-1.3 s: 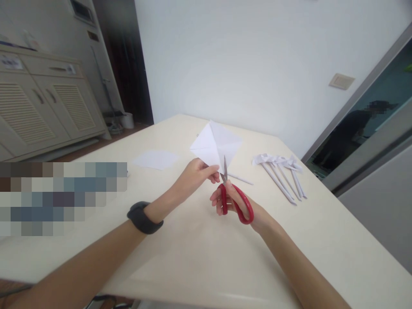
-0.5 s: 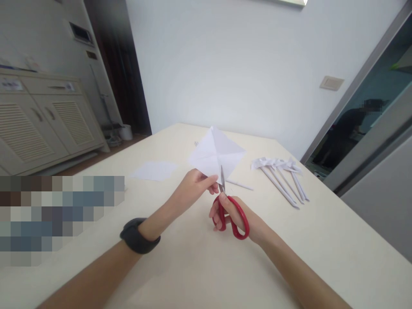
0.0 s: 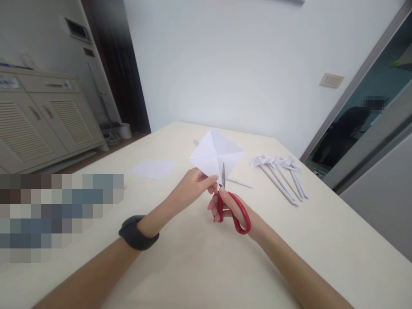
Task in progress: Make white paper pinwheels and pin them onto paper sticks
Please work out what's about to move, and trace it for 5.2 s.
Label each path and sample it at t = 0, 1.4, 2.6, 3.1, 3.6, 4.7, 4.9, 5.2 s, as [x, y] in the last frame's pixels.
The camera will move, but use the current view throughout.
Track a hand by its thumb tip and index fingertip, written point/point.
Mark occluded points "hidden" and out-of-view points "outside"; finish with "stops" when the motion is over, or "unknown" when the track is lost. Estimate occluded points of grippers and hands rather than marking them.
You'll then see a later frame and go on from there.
creased white paper square: [217, 154] [220, 157] [218, 160] [220, 162] [222, 163] [222, 165] stops

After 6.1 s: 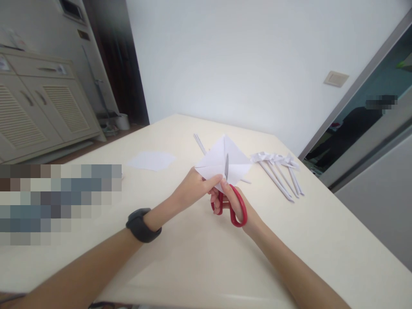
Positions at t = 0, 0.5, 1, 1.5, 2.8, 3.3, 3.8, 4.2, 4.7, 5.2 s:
creased white paper square: [225, 162] [225, 163] [226, 162] [202, 150] [228, 156] [222, 146] [216, 139] [222, 144] stops
red-handled scissors: [228, 191] [228, 192] [228, 191] [232, 190] [254, 176] [234, 190] [232, 190] [229, 191] stops
left hand: [222, 177]/[220, 191] [221, 179]/[220, 193] [221, 173]/[219, 183] [201, 153]/[204, 153] [228, 176]/[220, 191] [218, 168]/[212, 184] [217, 167]/[210, 183] [221, 169]/[217, 186] [221, 169]/[217, 185] [219, 170]/[215, 188]
right hand: [224, 182]/[212, 203] [223, 183]/[213, 202] [222, 184]/[212, 203] [229, 182]/[216, 201] [241, 171]/[238, 182] [228, 183]/[221, 200] [228, 182]/[219, 202] [223, 180]/[217, 201] [224, 180]/[215, 201] [225, 180]/[210, 197]

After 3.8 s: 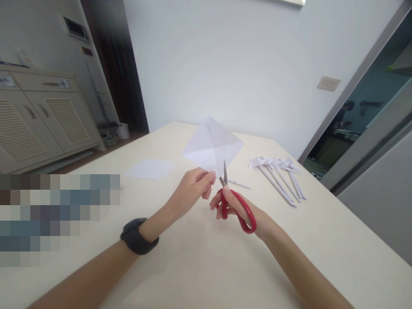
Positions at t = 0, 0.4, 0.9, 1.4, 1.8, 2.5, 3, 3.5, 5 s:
creased white paper square: [213, 147] [219, 151] [218, 151] [216, 150] [216, 151] [217, 152] [219, 154] [221, 155] [217, 155]
left hand: [215, 174]/[209, 192] [219, 177]/[216, 194] [219, 177]/[216, 193] [217, 178]/[214, 197] [217, 178]/[213, 197] [217, 180]/[212, 198] [218, 181]/[212, 198] [217, 184]/[213, 199] [218, 175]/[213, 195]
right hand: [226, 190]/[218, 211] [222, 188]/[216, 210] [222, 187]/[214, 210] [224, 187]/[209, 206] [224, 189]/[208, 211] [225, 190]/[211, 215] [224, 190]/[211, 215] [222, 190]/[208, 210] [219, 192]/[209, 217]

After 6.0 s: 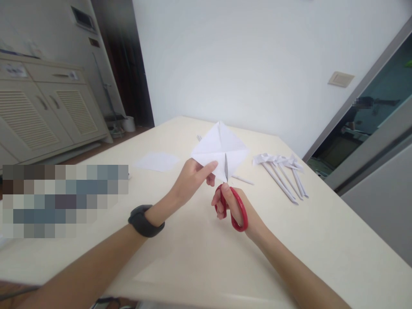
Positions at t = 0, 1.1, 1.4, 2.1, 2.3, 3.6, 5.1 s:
creased white paper square: [220, 151] [225, 156] [226, 157] [227, 161] [226, 160] [221, 163] [224, 176]
red-handled scissors: [229, 193] [230, 194] [231, 194] [231, 193] [230, 192] [261, 170] [256, 173]
left hand: [218, 164]/[217, 175] [223, 170]/[219, 182] [224, 172]/[220, 186] [225, 175]/[221, 192] [225, 175]/[220, 192] [217, 173]/[221, 168] [227, 174]/[227, 172]
right hand: [223, 185]/[215, 209] [224, 184]/[212, 208] [225, 185]/[212, 207] [225, 184]/[214, 204] [225, 184]/[213, 205] [256, 164]/[245, 172] [245, 171]/[246, 180]

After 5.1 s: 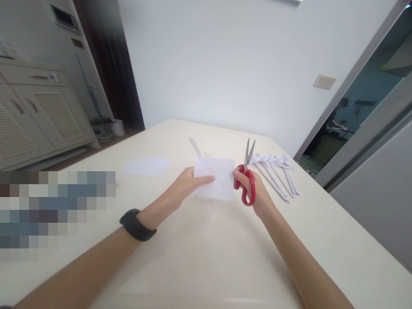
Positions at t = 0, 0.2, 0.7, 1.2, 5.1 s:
red-handled scissors: [246, 174] [246, 175] [239, 196] hidden [233, 195]
right hand: [235, 172]/[236, 181] [237, 176]/[236, 181] [239, 197]/[239, 196] unknown

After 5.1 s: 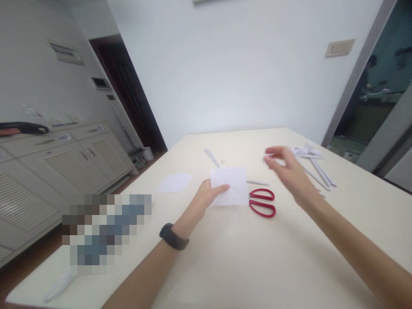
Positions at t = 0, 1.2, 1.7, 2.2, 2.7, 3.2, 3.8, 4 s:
creased white paper square: [229, 186] [234, 209] [235, 212] [238, 214] [235, 216] [232, 212] stops
left hand: [231, 185]/[230, 182] [234, 192]/[235, 192] [236, 195]/[237, 192] [238, 193]/[240, 196] [237, 191]/[241, 195] [233, 187]/[239, 188] stops
right hand: [261, 164]/[260, 157] [246, 193]/[244, 196] [245, 191]/[242, 194] [244, 193]/[238, 193] [247, 192]/[235, 190] [249, 194]/[230, 186] [251, 196]/[229, 185] [248, 195]/[231, 186]

